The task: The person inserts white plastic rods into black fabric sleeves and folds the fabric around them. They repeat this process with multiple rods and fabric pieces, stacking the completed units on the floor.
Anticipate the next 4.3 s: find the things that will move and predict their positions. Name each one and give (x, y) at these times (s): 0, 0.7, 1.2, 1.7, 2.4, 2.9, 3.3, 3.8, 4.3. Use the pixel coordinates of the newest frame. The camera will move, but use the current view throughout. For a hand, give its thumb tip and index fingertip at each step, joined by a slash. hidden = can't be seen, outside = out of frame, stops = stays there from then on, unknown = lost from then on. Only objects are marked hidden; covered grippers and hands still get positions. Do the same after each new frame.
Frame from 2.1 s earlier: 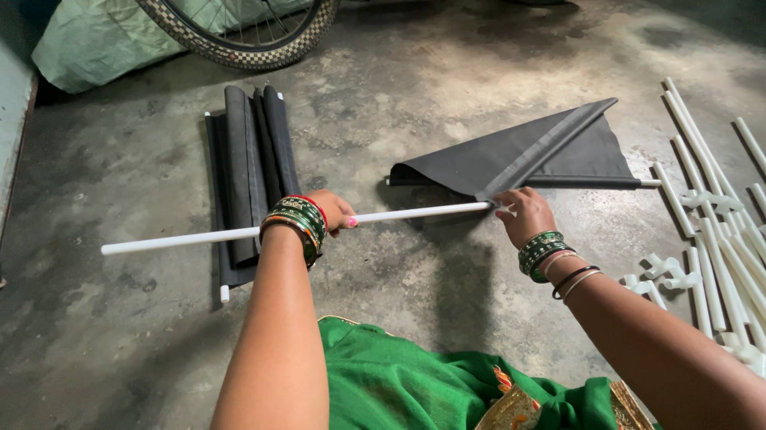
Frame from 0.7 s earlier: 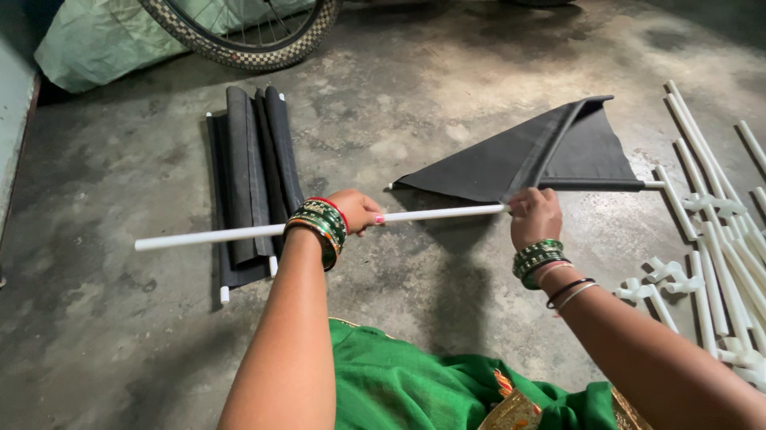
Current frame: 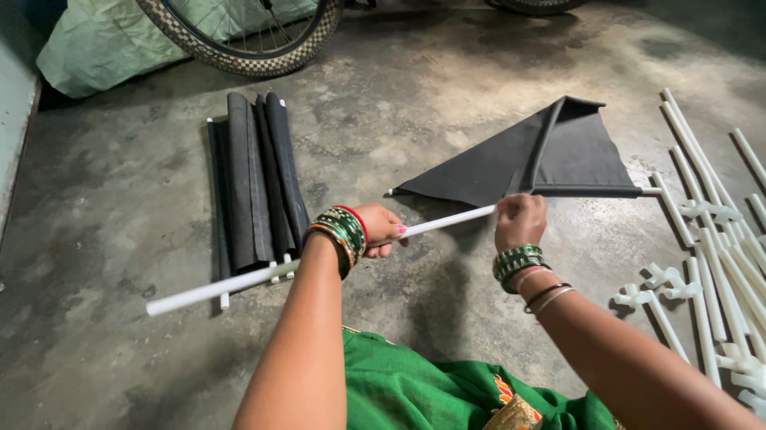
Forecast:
white plastic rod: (341, 251) (358, 267) (389, 272) (427, 213) (437, 202) hidden hidden hidden hidden
black fabric sleeve with a rod in its hem: (539, 155) (537, 158) (522, 154) (517, 158) (498, 162) (487, 160) (499, 164) (497, 160) (503, 156)
left hand: (401, 231)/(404, 246) (406, 240)/(407, 258) (449, 233)/(434, 237) (429, 222)/(421, 222) (420, 218)/(413, 208) (413, 209)/(406, 207) (410, 210)/(408, 209) (419, 220)/(414, 200) (407, 181)/(407, 184)
right hand: (504, 206)/(504, 207) (506, 202)/(510, 205) (477, 206)/(481, 207) (468, 199)/(473, 197) (451, 203)/(456, 201) (427, 214)/(432, 209) (483, 186)/(479, 196) (474, 189)/(474, 193) (485, 198)/(474, 205)

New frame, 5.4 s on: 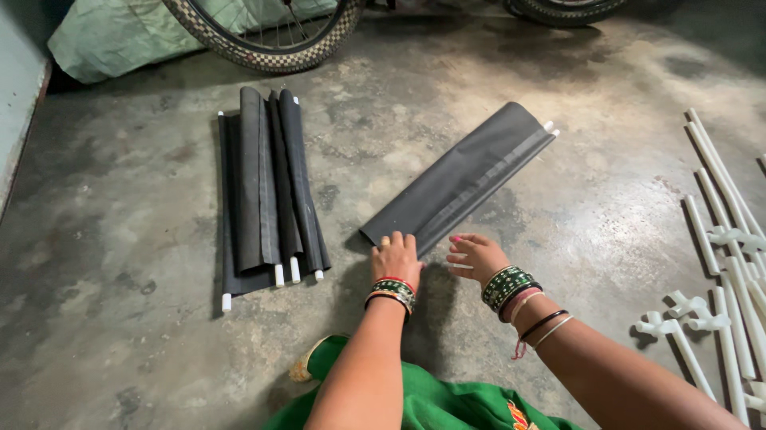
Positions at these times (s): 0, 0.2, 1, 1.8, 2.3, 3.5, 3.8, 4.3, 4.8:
black fabric sleeve with a rod in its hem: (461, 179) (457, 180) (262, 145) (256, 191) stops
left hand: (415, 258)/(408, 245) (413, 249)/(410, 247) (272, 228)/(270, 227) (411, 212)/(402, 180) outside outside outside outside outside
right hand: (459, 240)/(452, 239) (456, 243)/(451, 242) (376, 233)/(373, 227) (457, 238)/(450, 233) (744, 273)/(725, 264) outside outside outside outside

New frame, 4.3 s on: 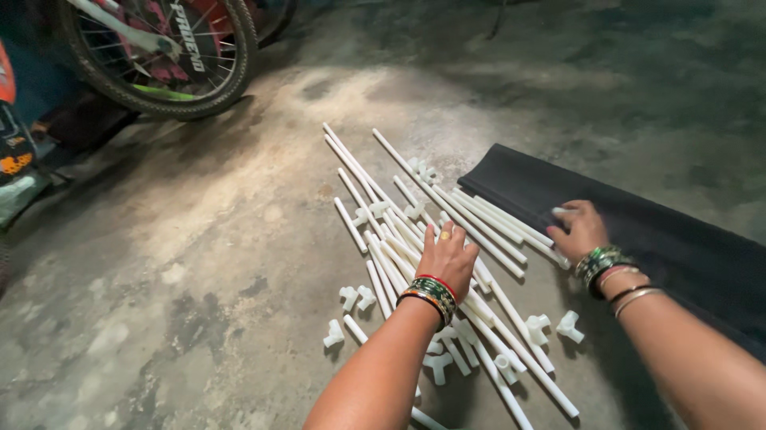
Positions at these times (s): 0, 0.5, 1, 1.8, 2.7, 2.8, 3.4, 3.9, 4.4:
white plastic connector: (561, 215) (552, 257) (585, 292) stops
black fabric sleeve: (622, 239) (622, 239) (619, 225) (313, 297) (103, 351) (130, 345) (181, 365) stops
left hand: (463, 259)/(467, 251) (475, 272)/(477, 264) (476, 274)/(477, 255) (197, 288)/(58, 217) outside (33, 426)/(28, 405) (149, 426)/(150, 414) (301, 323)/(304, 315) (316, 321)/(319, 312)
right hand: (549, 229)/(555, 210) (562, 245)/(556, 230) (639, 232)/(639, 219) (402, 360)/(354, 367) (284, 301)/(279, 302) (290, 319)/(284, 317) (320, 373)/(299, 333) (408, 291)/(418, 280) (412, 323)/(427, 296)

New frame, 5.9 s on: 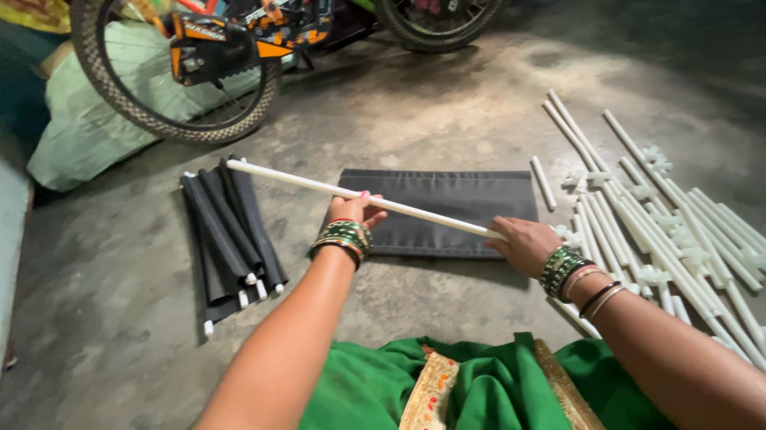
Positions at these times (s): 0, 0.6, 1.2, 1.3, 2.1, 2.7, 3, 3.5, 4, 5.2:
black fabric sleeve: (433, 213) (429, 214) (475, 193) (484, 190) (452, 173) (452, 173) (452, 173) (452, 173) (452, 173) (441, 172)
white plastic rod: (365, 199) (288, 219) (253, 240) (254, 238) (262, 243) (271, 243) (264, 244) stops
left hand: (365, 193)/(362, 193) (295, 213)/(292, 214) (270, 234)/(270, 234) (273, 233)/(273, 231) (279, 238)/(283, 239) stops
right hand: (488, 242)/(496, 230) (440, 255)/(443, 246) (544, 229)/(538, 209) (535, 234)/(536, 219) (450, 250)/(432, 237) (442, 247)/(424, 236) (441, 247)/(422, 234) (439, 247)/(421, 236) (437, 248)/(419, 237) (435, 251)/(415, 241)

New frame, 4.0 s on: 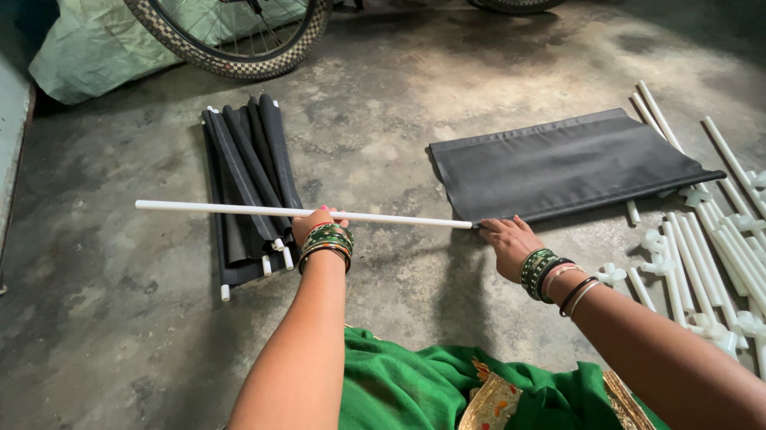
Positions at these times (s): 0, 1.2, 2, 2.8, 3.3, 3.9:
black fabric sleeve: (565, 166) (559, 166) (554, 162) (556, 153) (527, 152) (528, 149)
white plastic rod: (305, 214) (305, 208) (333, 203) (351, 212) (363, 205) (366, 201)
left hand: (320, 208)/(326, 210) (324, 204)/(324, 205) (349, 200)/(344, 200) (363, 205)/(364, 207) (380, 197)/(377, 199) (403, 197)/(398, 195)
right hand: (505, 248)/(482, 230) (502, 251)/(477, 234) (494, 226)/(494, 225) (512, 204)/(511, 209) (541, 206)/(553, 214) (538, 201)/(533, 203)

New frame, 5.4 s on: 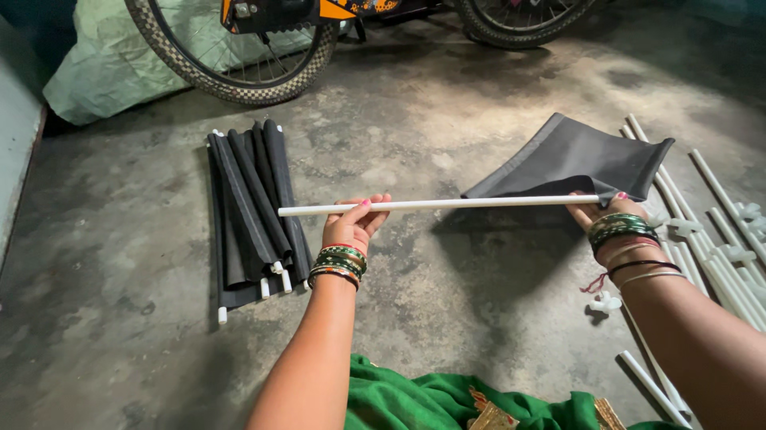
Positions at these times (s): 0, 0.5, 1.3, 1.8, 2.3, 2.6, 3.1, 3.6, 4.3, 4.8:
black fabric sleeve: (574, 165) (606, 165) (606, 174) (602, 172) (603, 174) (556, 167) (594, 160) (536, 180) (534, 185) (531, 191)
white plastic rod: (440, 204) (458, 207) (427, 208) (428, 210) (428, 205) (465, 205) (501, 208) (457, 228) hidden hidden
left hand: (368, 204)/(360, 202) (387, 200)/(378, 199) (371, 200)/(361, 201) (367, 202)/(358, 203) (379, 201)/(371, 201) (432, 199)/(427, 198) (431, 220)/(432, 218) (448, 232)/(440, 225) (453, 233)/(433, 209) (399, 239)/(402, 220)
right hand: (622, 197)/(609, 196) (644, 216)/(620, 235) (588, 206)/(568, 212) (601, 206)/(571, 213) (581, 212)/(564, 203) (509, 197)/(492, 197) (524, 196)/(506, 199) (489, 214)/(471, 230) (466, 220)/(463, 230) (610, 212)/(593, 223)

